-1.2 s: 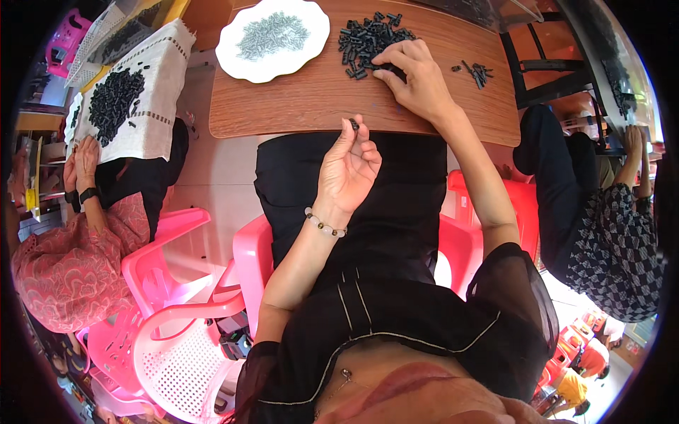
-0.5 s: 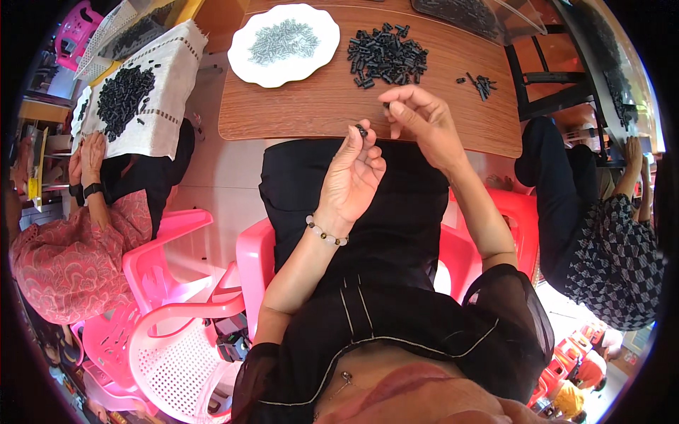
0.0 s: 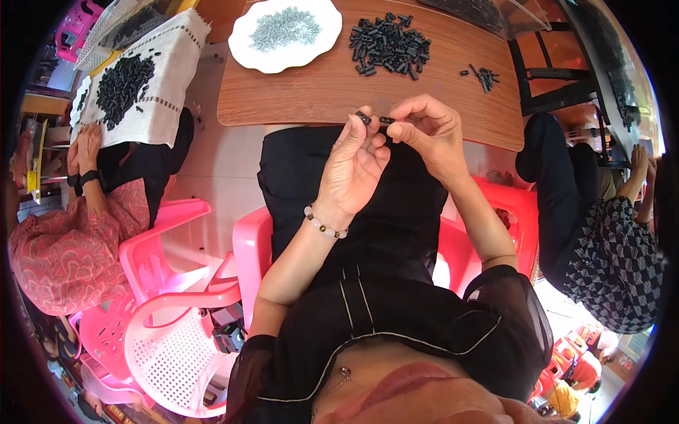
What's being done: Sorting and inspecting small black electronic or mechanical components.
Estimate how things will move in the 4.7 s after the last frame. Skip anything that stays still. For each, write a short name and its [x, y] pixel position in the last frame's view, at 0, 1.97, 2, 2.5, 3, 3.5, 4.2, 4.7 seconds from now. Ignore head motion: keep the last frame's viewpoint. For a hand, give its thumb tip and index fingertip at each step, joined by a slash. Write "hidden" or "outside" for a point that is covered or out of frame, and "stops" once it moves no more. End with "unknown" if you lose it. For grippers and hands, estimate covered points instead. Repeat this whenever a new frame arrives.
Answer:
black plastic cord-lock barrel: [363, 118] [381, 145] [381, 145] [385, 149] [387, 146] [378, 134] [401, 99] hidden
black plastic cord-lock plunger: [387, 120] [390, 154] [390, 154] [392, 158] [390, 153] [388, 137] [410, 100] hidden
left hand: [350, 117]/[365, 110] [369, 149]/[385, 145] [369, 149]/[385, 145] [368, 148]/[388, 149] [374, 147]/[391, 140] [363, 138]/[378, 122] [354, 127]/[378, 116] [363, 129]/[379, 124]
right hand: [394, 128]/[394, 114] [387, 168]/[382, 134] [388, 168]/[382, 135] [388, 169]/[381, 139] [385, 167]/[381, 139] [390, 155]/[400, 125] [416, 104]/[422, 98] outside

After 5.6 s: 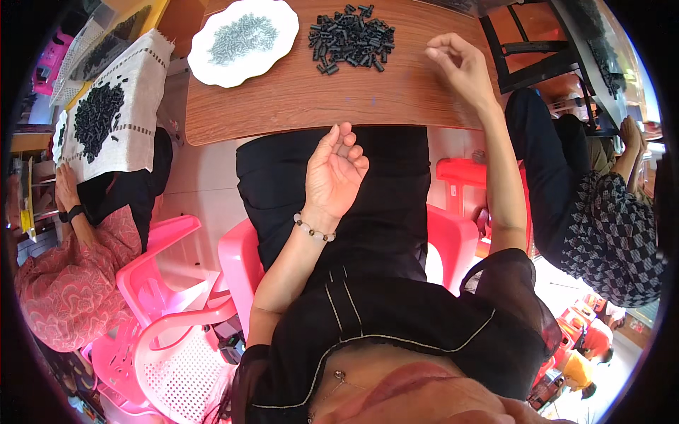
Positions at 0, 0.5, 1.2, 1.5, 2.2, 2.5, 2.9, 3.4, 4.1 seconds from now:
black plastic cord-lock barrel: hidden hidden hidden hidden [389, 44] [389, 49] [353, 107] [347, 121] hidden
right hand: [431, 51]/[430, 48] [433, 60]/[416, 59] [421, 72]/[422, 63] [433, 65]/[434, 58] [394, 49]/[396, 40] [393, 54]/[395, 44] [365, 108]/[358, 97] [360, 118]/[345, 109] [262, 47]/[265, 43]

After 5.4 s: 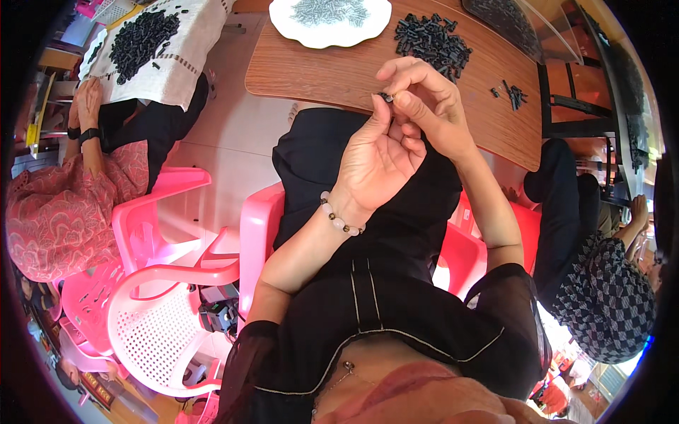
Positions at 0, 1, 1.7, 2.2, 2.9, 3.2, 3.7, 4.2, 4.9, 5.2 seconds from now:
black plastic cord-lock barrel: [384, 96] [394, 107] [396, 109] [397, 110] [397, 111] [398, 111] [397, 110] [399, 107] stops
black plastic cord-lock plunger: hidden hidden hidden hidden hidden hidden [455, 63] [430, 107] [416, 119] [416, 120]
left hand: [371, 98]/[396, 97] [385, 109]/[395, 104] [385, 109]/[398, 104] [387, 110]/[400, 106] [385, 111]/[401, 105] [386, 111]/[401, 106] [386, 110]/[401, 104] [392, 110]/[402, 100] [393, 111]/[404, 103] [395, 113]/[407, 105]
right hand: [400, 96]/[395, 92] [472, 79]/[472, 75] [452, 80]/[461, 75] [454, 78]/[461, 74] [451, 72]/[457, 70] [449, 72]/[455, 69] [456, 68]/[461, 64] [441, 110]/[436, 104] [424, 129]/[424, 121] [423, 128]/[423, 124]

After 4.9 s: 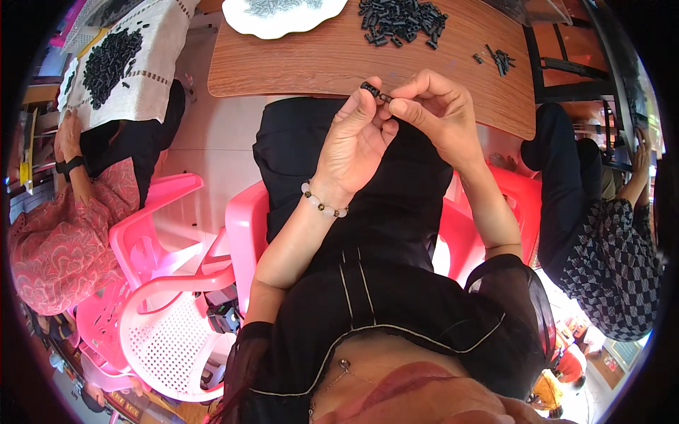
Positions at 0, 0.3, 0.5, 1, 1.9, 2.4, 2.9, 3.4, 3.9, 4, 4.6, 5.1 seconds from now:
black plastic cord-lock barrel: [370, 89] [372, 90] [373, 91] [375, 97] [388, 106] [400, 112] [397, 121] [395, 123] [377, 107] [377, 107] [384, 109] hidden
black plastic cord-lock plunger: [386, 98] [387, 99] [385, 100] [387, 104] [397, 116] [411, 120] [407, 130] [401, 129] [390, 109] [390, 108] [396, 110] hidden
left hand: [360, 91]/[374, 81] [363, 94]/[377, 83] [366, 95]/[380, 84] [369, 100]/[382, 92] [378, 112]/[403, 109] [375, 108]/[406, 113] [383, 128]/[399, 119] [383, 128]/[403, 125] [366, 119]/[383, 99] [367, 118]/[382, 97] [374, 119]/[386, 96] [359, 101]/[387, 97]
right hand: [397, 107]/[396, 99] [395, 106]/[395, 102] [394, 106]/[396, 105] [393, 109]/[397, 109] [398, 123]/[403, 102] [418, 128]/[391, 100] [417, 139]/[384, 113] [406, 140]/[381, 114] [411, 128]/[402, 88] [409, 125]/[406, 91] [397, 118]/[399, 108] outside

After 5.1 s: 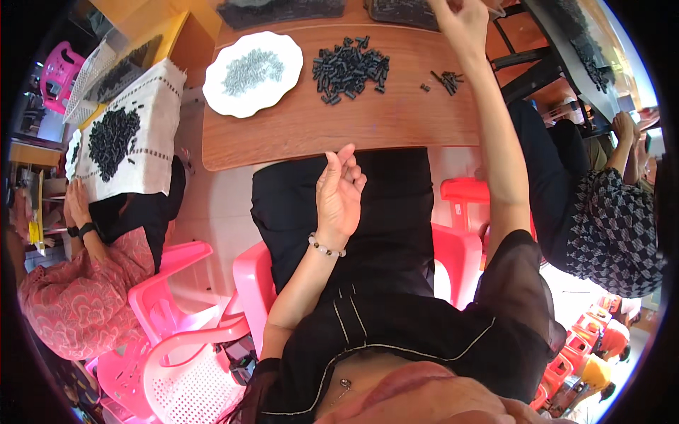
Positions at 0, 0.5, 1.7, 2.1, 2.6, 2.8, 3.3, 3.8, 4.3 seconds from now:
black plastic cord-lock barrel: hidden hidden [373, 94] [350, 149] [354, 156] [346, 150] [340, 150] [339, 151] [319, 145]
left hand: [326, 156]/[350, 147] [329, 153]/[350, 149] [334, 152]/[351, 153] [343, 153]/[356, 150] [340, 151]/[353, 148] [335, 148]/[349, 145] [328, 148]/[340, 146] [327, 147]/[339, 147] [306, 147]/[319, 141]
right hand: outside outside [377, 89]/[368, 91] [357, 151]/[350, 148] [349, 130]/[342, 128] [331, 99]/[328, 94] [272, 77]/[269, 75] [260, 84]/[260, 83] [269, 90]/[274, 85]

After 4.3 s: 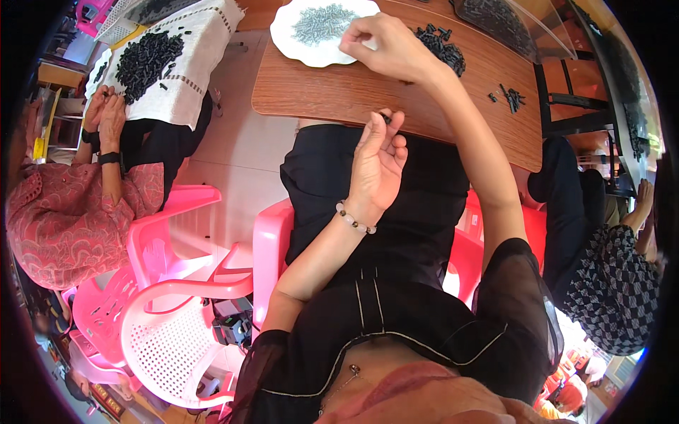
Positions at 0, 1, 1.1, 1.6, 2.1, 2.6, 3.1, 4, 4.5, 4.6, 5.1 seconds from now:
black plastic cord-lock barrel: [385, 118] [385, 120] [385, 120] [385, 120] [388, 120] [398, 123] [404, 129] [404, 136] [410, 140] [410, 140] [420, 142]
black plastic cord-lock plunger: hidden hidden hidden [399, 76] [400, 69] [412, 132] [412, 137] [409, 143] [416, 148] [416, 148] [424, 150]
left hand: [372, 116]/[385, 114] [374, 119]/[388, 116] [374, 119]/[387, 116] [373, 120]/[385, 117] [375, 120]/[387, 117] [382, 120]/[398, 116] [387, 125]/[403, 123] [394, 132]/[407, 131] [399, 134]/[411, 135] [400, 134]/[411, 135] [406, 135]/[425, 137]
right hand: [346, 47]/[351, 44] [412, 98]/[417, 97] [415, 94]/[419, 92] [409, 79]/[410, 68] [409, 74]/[410, 69] [414, 143]/[418, 129] [414, 151]/[422, 142] [410, 151]/[420, 147] [414, 158]/[408, 128] [414, 159]/[408, 131] [424, 158]/[419, 132]

